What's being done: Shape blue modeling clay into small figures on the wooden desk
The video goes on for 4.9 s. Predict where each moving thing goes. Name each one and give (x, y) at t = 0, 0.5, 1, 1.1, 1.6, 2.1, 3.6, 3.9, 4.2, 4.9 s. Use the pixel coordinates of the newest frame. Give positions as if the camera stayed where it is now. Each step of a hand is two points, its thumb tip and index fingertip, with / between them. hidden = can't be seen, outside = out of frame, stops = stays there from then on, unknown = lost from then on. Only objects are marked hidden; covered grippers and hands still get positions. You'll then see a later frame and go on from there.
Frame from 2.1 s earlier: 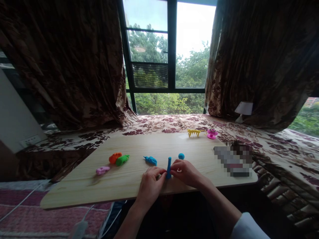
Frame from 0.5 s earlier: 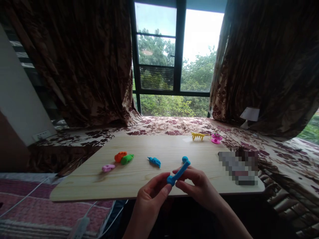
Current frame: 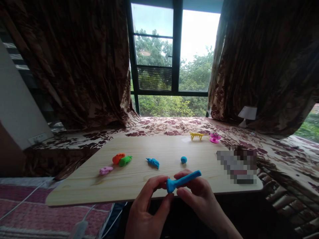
blue clay stick with a flared end: (182, 181) (179, 177) (178, 183) (176, 180) (177, 178) (176, 179) (180, 182) (178, 182) stops
left hand: (171, 195)/(166, 179) (172, 184)/(176, 176) (168, 188)/(172, 175) (165, 188)/(169, 175) (164, 188)/(168, 176) (166, 184)/(164, 168) (174, 187)/(177, 179) (175, 187)/(179, 182) (175, 185)/(177, 180) (162, 184)/(166, 175)
right hand: (179, 192)/(177, 179) (198, 179)/(191, 167) (183, 197)/(174, 180) (182, 194)/(174, 177) (171, 191)/(173, 175) (171, 197)/(174, 174) (188, 187)/(182, 178) (186, 193)/(178, 180) (179, 199)/(177, 182) (175, 208)/(176, 181)

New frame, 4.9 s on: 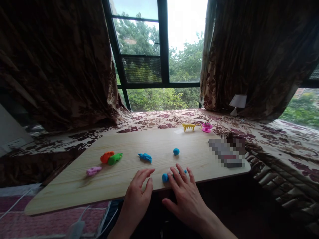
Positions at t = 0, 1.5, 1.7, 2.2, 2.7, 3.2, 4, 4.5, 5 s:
blue clay stick with a flared end: (169, 177) (172, 175) (173, 174) (174, 173) (166, 173) (127, 193) (138, 182) (142, 189) (144, 188)
left hand: (152, 178)/(156, 169) (164, 180)/(168, 169) (168, 178)/(170, 168) (172, 174)/(174, 172) (167, 171)/(172, 171) (137, 172)/(136, 184) (142, 174)/(146, 169) (147, 177)/(152, 171) (148, 176)/(150, 173)
right hand: (167, 199)/(167, 173) (178, 191)/(177, 168) (180, 192)/(178, 171) (179, 173)/(177, 170) (171, 174)/(165, 173) (159, 163)/(157, 166) (146, 169)/(140, 163) (150, 171)/(144, 171) (155, 177)/(143, 167)

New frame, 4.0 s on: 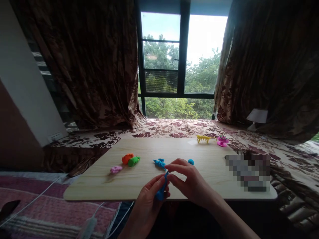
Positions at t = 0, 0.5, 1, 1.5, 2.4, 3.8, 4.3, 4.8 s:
blue clay stick with a flared end: (162, 187) (168, 193) (169, 193) (176, 196) (186, 186) stops
left hand: (164, 179)/(167, 175) (171, 183)/(175, 178) (172, 182)/(174, 180) (175, 183)/(179, 178) (180, 190)/(182, 179) (181, 192)/(181, 182) (177, 188)/(181, 185) (187, 188)/(190, 181)
right hand: (171, 175)/(165, 168) (177, 177)/(171, 176) (183, 183)/(172, 172) (183, 187)/(175, 179) (189, 191)/(184, 174) (188, 192)/(183, 181) (194, 181)/(189, 169) (197, 192)/(187, 178)

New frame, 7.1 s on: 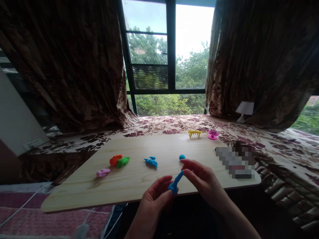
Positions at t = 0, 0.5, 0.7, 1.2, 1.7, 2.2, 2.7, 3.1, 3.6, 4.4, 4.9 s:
blue clay stick with a flared end: (176, 181) (168, 178) (168, 179) (166, 179) (166, 180) (168, 179) (167, 180) (170, 178) (169, 178) (181, 177) (183, 178)
left hand: (173, 189)/(171, 176) (168, 184)/(168, 174) (167, 185)/(168, 180) (167, 186)/(168, 181) (167, 187)/(168, 182) (166, 186)/(169, 180) (167, 184)/(167, 176) (170, 181)/(171, 179) (170, 182)/(171, 180) (176, 183)/(178, 176) (169, 186)/(173, 176)
right hand: (185, 171)/(181, 162) (171, 177)/(167, 178) (170, 178)/(167, 179) (174, 182)/(167, 181) (176, 185)/(165, 180) (179, 186)/(168, 181) (181, 186)/(173, 177) (182, 185)/(175, 178) (182, 185)/(174, 178) (199, 181)/(187, 170) (192, 188)/(181, 177)

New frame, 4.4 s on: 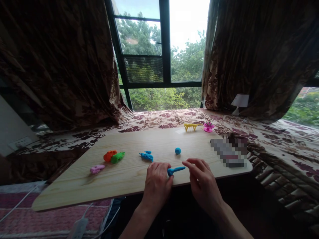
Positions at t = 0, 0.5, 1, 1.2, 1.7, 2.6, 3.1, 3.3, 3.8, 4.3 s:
blue clay stick with a flared end: (175, 170) (178, 171) (176, 174) (177, 176) (178, 175) (176, 172) (175, 169) (176, 181) (178, 166) (181, 172)
left hand: (170, 176)/(173, 169) (164, 179)/(168, 169) (165, 181)/(168, 170) (173, 181)/(174, 170) (175, 178)/(178, 172) (175, 175)/(177, 170) (168, 176)/(169, 166) (170, 179)/(170, 166) (171, 170)/(177, 162) (173, 177)/(178, 170)
right hand: (193, 173)/(181, 162) (186, 180)/(176, 169) (176, 187)/(175, 171) (182, 190)/(178, 176) (182, 188)/(180, 172) (177, 192)/(178, 168) (175, 191)/(177, 165) (179, 206)/(178, 175) (189, 174)/(183, 167) (192, 175)/(186, 173)

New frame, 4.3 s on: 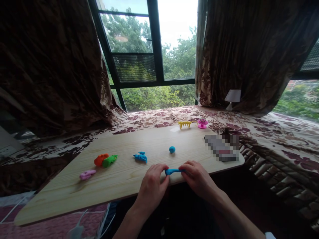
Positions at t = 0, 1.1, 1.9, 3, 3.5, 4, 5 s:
blue clay stick with a flared end: (173, 171) (169, 175) (163, 178) (141, 181) (145, 181) (147, 183) (154, 169)
left hand: (166, 176)/(170, 169) (167, 178)/(171, 169) (157, 183)/(158, 172) (136, 187)/(138, 176) (134, 184)/(139, 176) (138, 186)/(141, 177) (147, 171)/(150, 166)
right hand: (185, 173)/(179, 171) (171, 190)/(170, 173) (169, 179)/(165, 177) (143, 184)/(135, 183) (144, 186)/(137, 182) (146, 188)/(139, 177) (154, 173)/(155, 175)

